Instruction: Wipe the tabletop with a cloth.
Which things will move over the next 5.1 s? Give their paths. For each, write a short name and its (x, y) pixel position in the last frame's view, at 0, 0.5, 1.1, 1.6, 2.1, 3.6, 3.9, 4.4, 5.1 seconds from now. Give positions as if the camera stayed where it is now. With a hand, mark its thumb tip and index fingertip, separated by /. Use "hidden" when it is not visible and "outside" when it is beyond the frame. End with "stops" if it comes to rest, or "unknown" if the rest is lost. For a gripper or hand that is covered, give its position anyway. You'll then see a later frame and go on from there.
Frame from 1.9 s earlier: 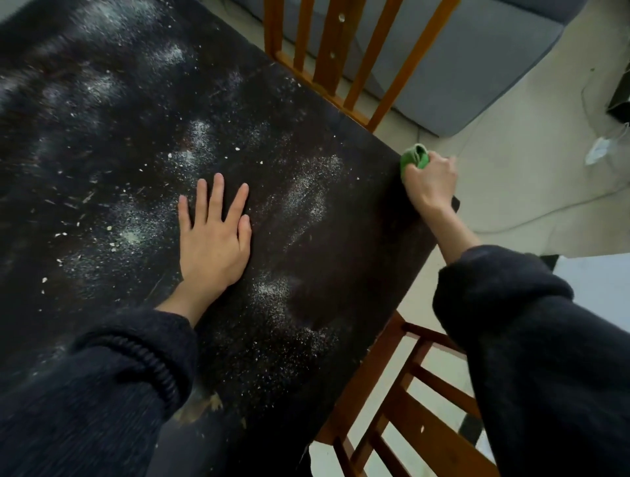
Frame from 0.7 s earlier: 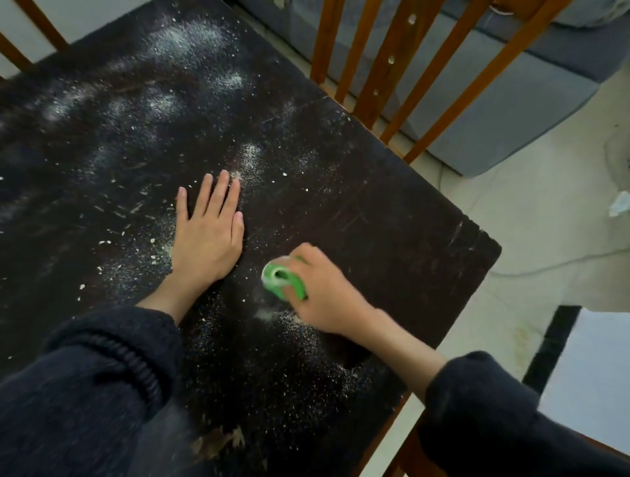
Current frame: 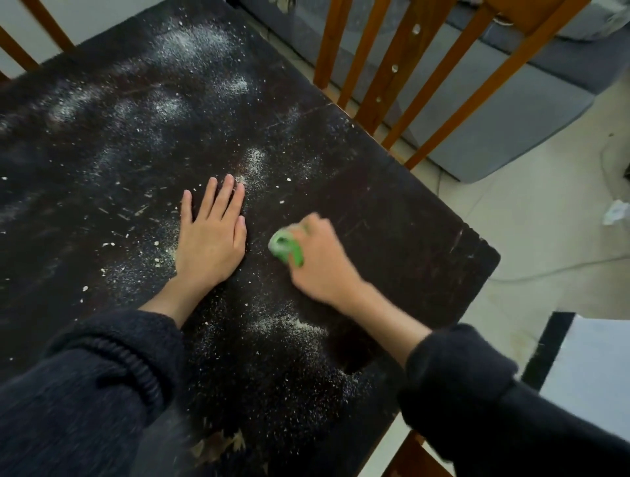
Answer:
green cloth: (285, 247) (381, 141) (343, 152) (260, 179) (335, 103) (210, 170) (308, 74) (171, 182) (184, 103)
left hand: (239, 216)/(235, 183) (214, 193)/(204, 163) (210, 193)/(203, 164) (188, 181)/(185, 153) (158, 179)/(144, 149) (115, 159)/(101, 127) (118, 163)/(103, 134) stops
right hand: (293, 252)/(282, 243) (379, 146)/(384, 143) (336, 149)/(342, 140) (272, 184)/(264, 173) (331, 104)/(337, 101) (212, 171)/(203, 154) (307, 78)/(320, 75) (183, 182)/(165, 168) (199, 112)/(190, 97)

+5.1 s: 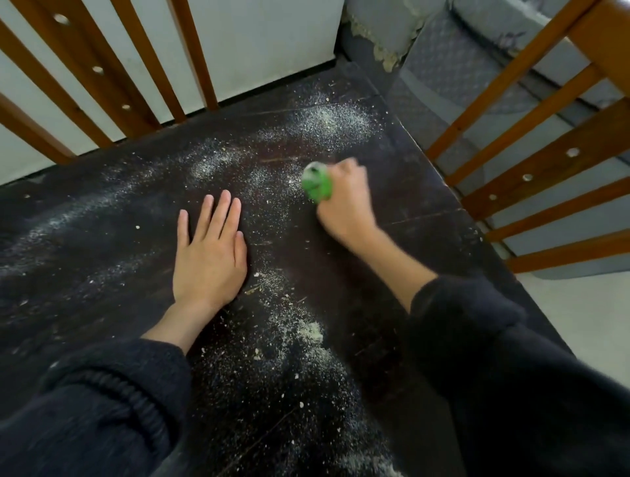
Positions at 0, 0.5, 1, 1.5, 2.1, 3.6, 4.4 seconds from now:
green cloth: (316, 182) (404, 137) (285, 190) (410, 116) (274, 190) (330, 73) (345, 56)
left hand: (239, 231)/(232, 200) (210, 197)/(193, 166) (207, 195)/(195, 168) (207, 197)/(196, 167) (197, 191)/(188, 165) (197, 184)/(187, 156) (197, 183)/(188, 155)
right hand: (329, 195)/(322, 176) (410, 143)/(418, 133) (298, 199)/(285, 176) (412, 125)/(424, 119) (283, 194)/(274, 186) (333, 81)/(340, 76) (349, 64)/(357, 58)

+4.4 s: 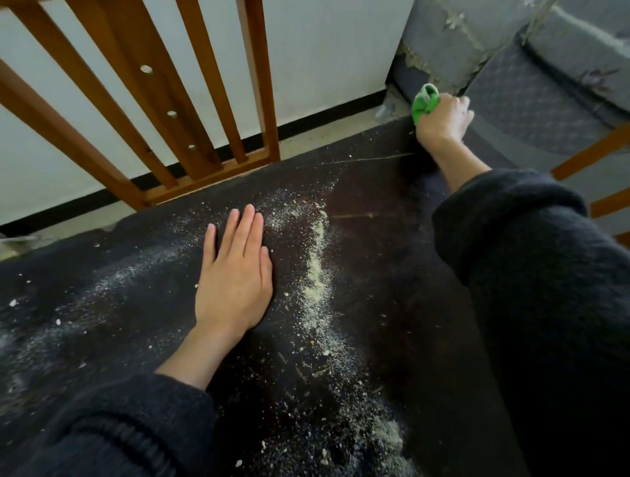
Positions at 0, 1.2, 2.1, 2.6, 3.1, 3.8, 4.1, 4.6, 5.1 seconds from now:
green cloth: (425, 102) (308, 314) (290, 191) (290, 263) (313, 258) (324, 350) (389, 260) (299, 358) outside
left hand: (265, 244)/(256, 210) (248, 237)/(246, 207) (229, 264)/(217, 228) (222, 266)/(214, 229) (223, 265)/(215, 229) (223, 261)/(216, 227) (225, 261)/(218, 226) (216, 344)/(198, 300) (225, 376)/(206, 329)
right hand: (430, 111)/(437, 105) (312, 314)/(292, 294) (297, 186)/(295, 195) (292, 262)/(283, 262) (314, 259)/(309, 260) (317, 354)/(316, 346) (401, 260)/(389, 266) (319, 347)/(311, 374) (318, 476)/outside

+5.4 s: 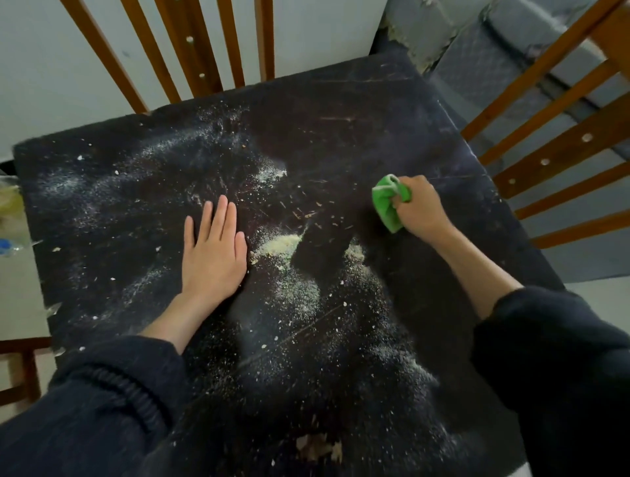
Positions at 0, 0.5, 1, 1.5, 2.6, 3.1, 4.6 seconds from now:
green cloth: (390, 202) (376, 254) (323, 333) (363, 329) (481, 355) (455, 390) outside
left hand: (239, 233)/(227, 202) (249, 285)/(233, 251) (256, 314)/(238, 277) (263, 338)/(245, 297) (264, 358)/(246, 314) (264, 359)/(247, 315) (252, 405)/(256, 363)
right hand: (402, 204)/(392, 207) (389, 255)/(374, 258) (329, 331)/(319, 342) (354, 328)/(358, 336) (496, 359)/(481, 361) (467, 395)/(457, 376) outside/(440, 471)

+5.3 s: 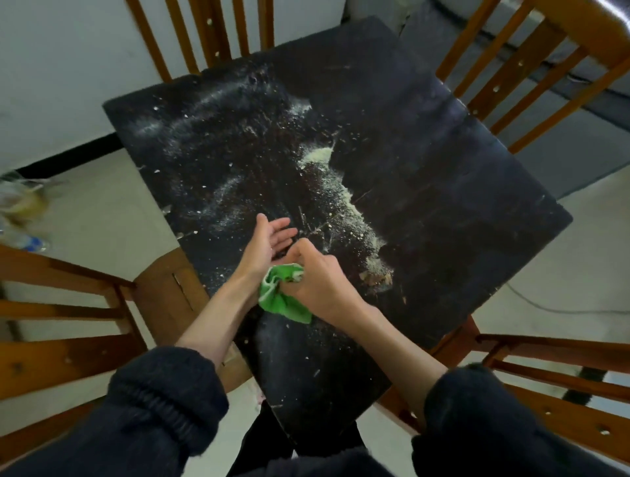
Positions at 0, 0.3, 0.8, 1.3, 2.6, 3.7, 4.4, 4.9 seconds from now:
green cloth: (283, 292) (279, 259) (300, 125) (274, 45) (269, 80) (296, 69) (325, 113) (286, 101)
left hand: (261, 214)/(291, 222) (234, 198)/(257, 206) (233, 148)/(238, 146) (208, 127)/(195, 111) stops
right hand: (279, 279)/(288, 265) (269, 250)/(281, 235) (296, 117)/(300, 104) (277, 37)/(279, 34) (259, 80)/(256, 75) (298, 67)/(291, 61) (331, 112)/(318, 104) (290, 98)/(279, 89)

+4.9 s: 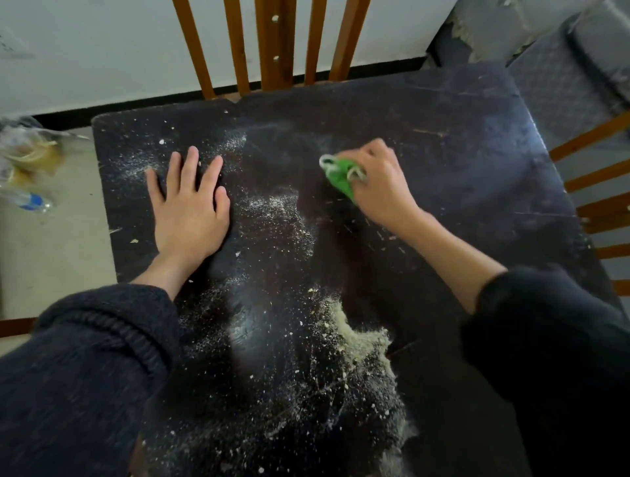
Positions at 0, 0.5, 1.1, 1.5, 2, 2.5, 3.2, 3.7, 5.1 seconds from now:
green cloth: (341, 175) (296, 263) (288, 311) (332, 289) (309, 167) (234, 104) (237, 91) (226, 244) (255, 174)
left hand: (220, 186)/(213, 158) (218, 188)/(213, 159) (217, 186)/(214, 158) (216, 186)/(213, 158) (184, 201)/(168, 170) (184, 231)/(168, 198) (175, 229)/(163, 197) stops
right hand: (348, 174)/(337, 155) (313, 262)/(283, 249) (309, 300)/(274, 299) (343, 283)/(317, 271) (308, 155)/(298, 142) (243, 108)/(231, 89) (238, 96)/(242, 79) (244, 235)/(210, 232) (250, 160)/(240, 149)

